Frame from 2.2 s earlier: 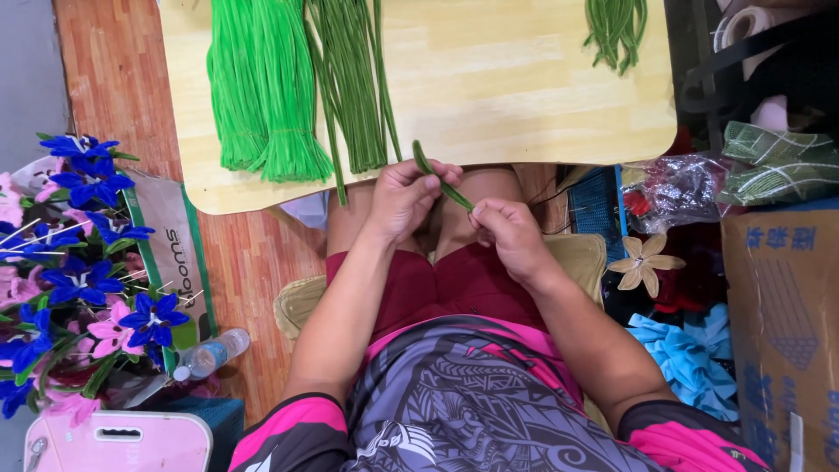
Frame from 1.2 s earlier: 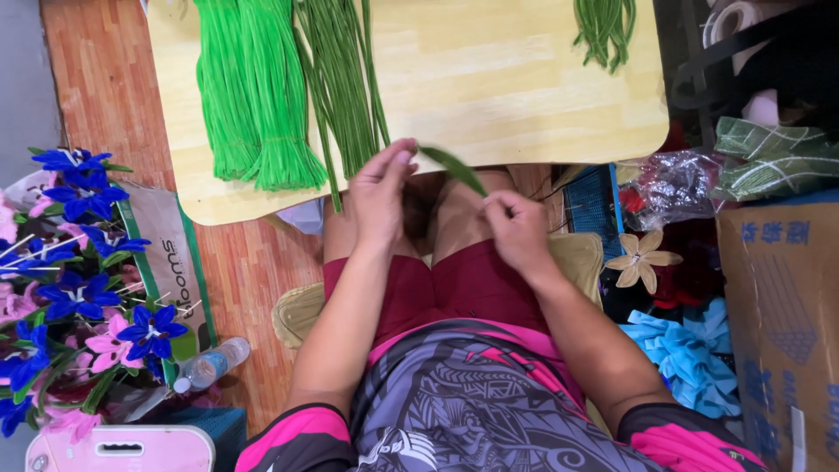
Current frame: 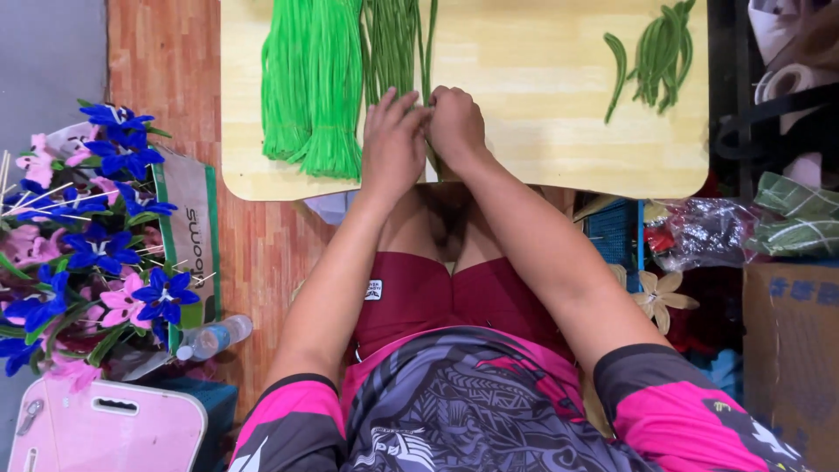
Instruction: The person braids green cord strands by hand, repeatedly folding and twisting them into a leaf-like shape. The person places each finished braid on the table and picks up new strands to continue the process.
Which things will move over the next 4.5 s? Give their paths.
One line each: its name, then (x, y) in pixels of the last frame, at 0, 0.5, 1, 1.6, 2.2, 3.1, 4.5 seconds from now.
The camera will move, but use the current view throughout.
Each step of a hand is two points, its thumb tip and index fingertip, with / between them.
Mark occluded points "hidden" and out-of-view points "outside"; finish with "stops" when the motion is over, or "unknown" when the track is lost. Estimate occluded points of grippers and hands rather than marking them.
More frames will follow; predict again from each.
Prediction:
dark green pipe cleaner: hidden (462, 93) (476, 155) (479, 191) (493, 181) (467, 194) (417, 165)
left hand: (417, 129)/(430, 113) (438, 127)/(440, 111) (463, 121)/(459, 112) (444, 98)/(462, 98) (486, 148)/(512, 153) (446, 140)/(448, 172) (418, 170)/(422, 161)
right hand: (437, 116)/(434, 116) (455, 113)/(461, 120) (481, 172)/(481, 170) (484, 213)/(482, 207) (490, 220)/(495, 239) (487, 222)/(494, 204) (454, 170)/(446, 163)

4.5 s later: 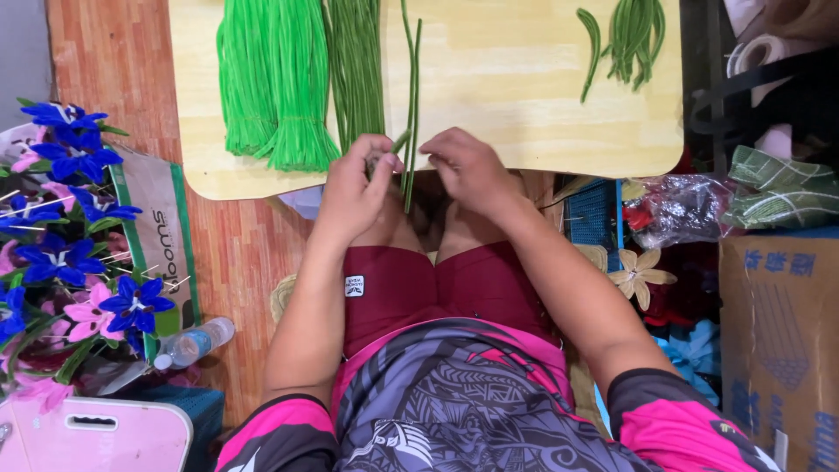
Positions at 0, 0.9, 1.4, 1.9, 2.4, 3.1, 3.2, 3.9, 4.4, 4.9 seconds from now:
dark green pipe cleaner: (388, 152) (376, 169) (391, 164) (416, 170) (408, 182) (468, 186) (478, 190) (483, 202) stops
dark green pipe cleaner: (416, 111) (410, 112) (493, 110) (450, 174) (443, 173) (512, 212) (511, 218) (523, 188) (559, 160) (555, 165)
left hand: (389, 158)/(394, 148) (371, 136)/(373, 131) (387, 132)/(380, 132) (418, 132)/(411, 121) (408, 134)/(421, 133) (487, 177)/(488, 182) (498, 184)/(497, 192) (503, 189)/(517, 190) (504, 195)/(519, 189) (499, 192)/(500, 183)
right hand: (428, 156)/(420, 149) (424, 154)/(419, 155) (517, 119)/(518, 122) (459, 175)/(454, 174) (452, 196)/(461, 159) (531, 150)/(521, 140) (510, 156)/(506, 139) (556, 137)/(542, 134) (644, 117)/(631, 113) (643, 119)/(625, 113)

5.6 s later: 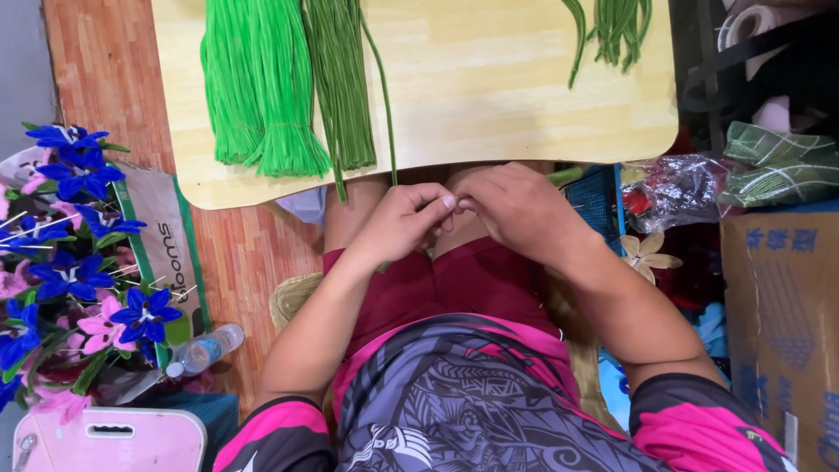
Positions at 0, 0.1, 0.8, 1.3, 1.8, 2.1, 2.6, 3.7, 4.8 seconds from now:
dark green pipe cleaner: (426, 233) (421, 247) (450, 248) (433, 250) (430, 209) (442, 182) (472, 218) (458, 163) (475, 202)
dark green pipe cleaner: (524, 187) (523, 184) (502, 210) (497, 207) (496, 208) (521, 204) (495, 208) hidden hidden
left hand: (449, 202)/(457, 218) (449, 215)/(460, 219) (454, 231)/(467, 217) (458, 208)/(465, 203) (456, 205)/(457, 200) (451, 191)/(452, 202) (450, 204)/(458, 198) (456, 186)/(455, 191) (458, 182)/(460, 173)
right hand: (458, 203)/(459, 191) (462, 204)/(461, 197) (477, 210)/(475, 214) (468, 199)/(466, 207) (467, 204)/(465, 206) (462, 192)/(463, 190) (464, 204)/(466, 209) (466, 190)/(467, 185) (464, 179)/(459, 181)

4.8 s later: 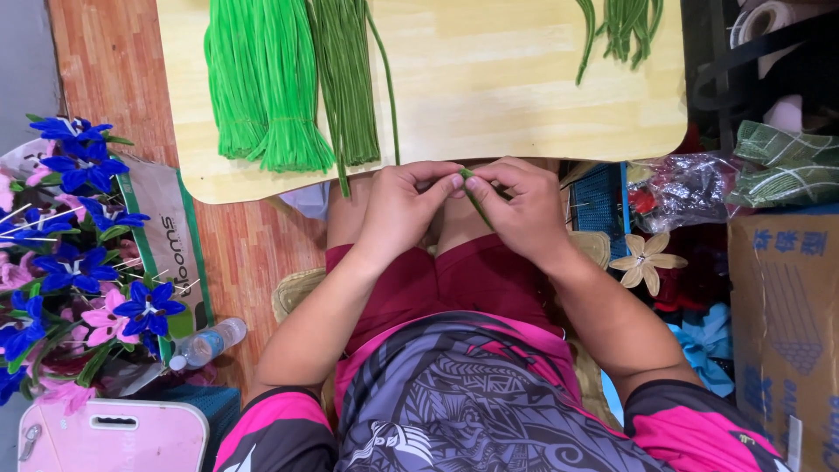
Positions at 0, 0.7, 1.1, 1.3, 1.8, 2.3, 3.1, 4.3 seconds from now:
dark green pipe cleaner: (480, 199) (482, 220) (498, 235) (491, 231) (477, 196) (461, 183) (449, 160) (444, 168)
left hand: (463, 179)/(465, 169) (454, 168)/(462, 162) (460, 196)/(462, 184) (451, 193)/(453, 186) (437, 173)/(439, 169) (416, 160)/(415, 151) (462, 219)/(492, 161) (388, 152)/(383, 135)
right hand: (470, 176)/(464, 178) (467, 180)/(458, 176) (472, 203)/(461, 199) (471, 210)/(460, 203) (483, 196)/(476, 199) (499, 201)/(490, 203) (486, 186)/(481, 200) (491, 178)/(494, 175)

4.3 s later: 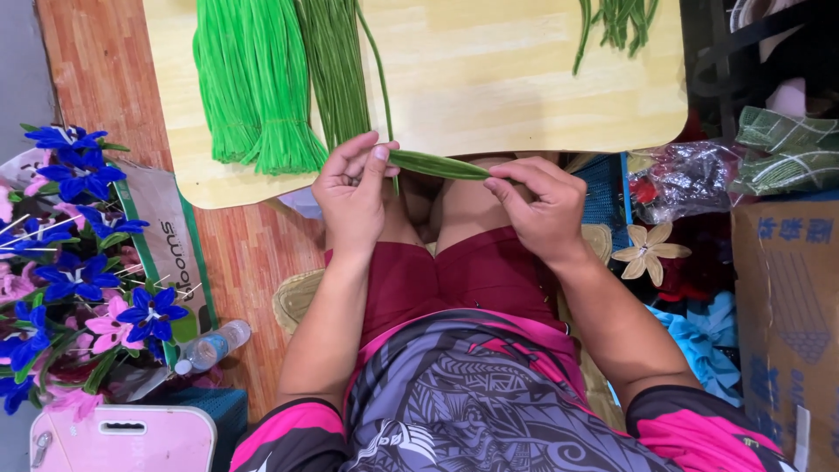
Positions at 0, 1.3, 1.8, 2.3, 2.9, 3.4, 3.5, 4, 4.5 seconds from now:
dark green pipe cleaner: (439, 165) (485, 186) (498, 208) (535, 216) (504, 278) (496, 218) (489, 227) (471, 232) (472, 217)
left hand: (382, 151)/(376, 134) (469, 187)/(454, 197) (477, 200)/(460, 211) (501, 213)/(494, 218) (479, 274)/(473, 264) (477, 200)/(484, 207) (476, 205)/(478, 213) (468, 221)/(455, 227) (471, 214)/(462, 220)
right hand: (487, 174)/(490, 171) (500, 176)/(503, 165) (509, 189)/(514, 185) (502, 181)/(502, 192) (486, 246)/(499, 246) (486, 213)/(498, 208) (489, 221)/(493, 216) (472, 210)/(478, 204) (473, 200)/(475, 204)

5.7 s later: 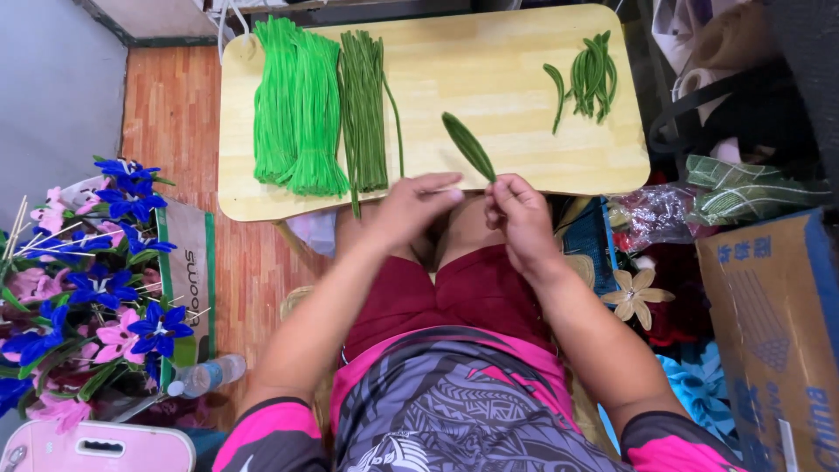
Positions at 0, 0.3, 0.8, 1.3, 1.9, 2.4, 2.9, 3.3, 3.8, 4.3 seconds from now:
dark green pipe cleaner: (469, 147) (434, 165) (430, 180) (527, 101) (566, 69) stops
dark green pipe cleaner: (397, 128) (397, 128) (397, 128) (397, 128) (397, 128) (406, 144) (458, 228) (461, 195) (451, 210) (435, 205)
left hand: (462, 195)/(462, 175) (474, 191)/(476, 199) (429, 164)/(432, 164) (367, 154)/(368, 150) (366, 150)/(369, 147) (406, 152)/(400, 142) (410, 145)/(423, 148) (444, 158)/(471, 162) (436, 157)/(443, 193) (393, 149)/(394, 182)
right hand: (498, 181)/(487, 190) (474, 193)/(468, 211) (461, 207)/(458, 226) (549, 133)/(544, 141) (467, 159)/(476, 161) (413, 155)/(425, 162) (477, 245)/(459, 236) (470, 241)/(471, 258) (465, 241)/(469, 256) (466, 224)/(464, 230)

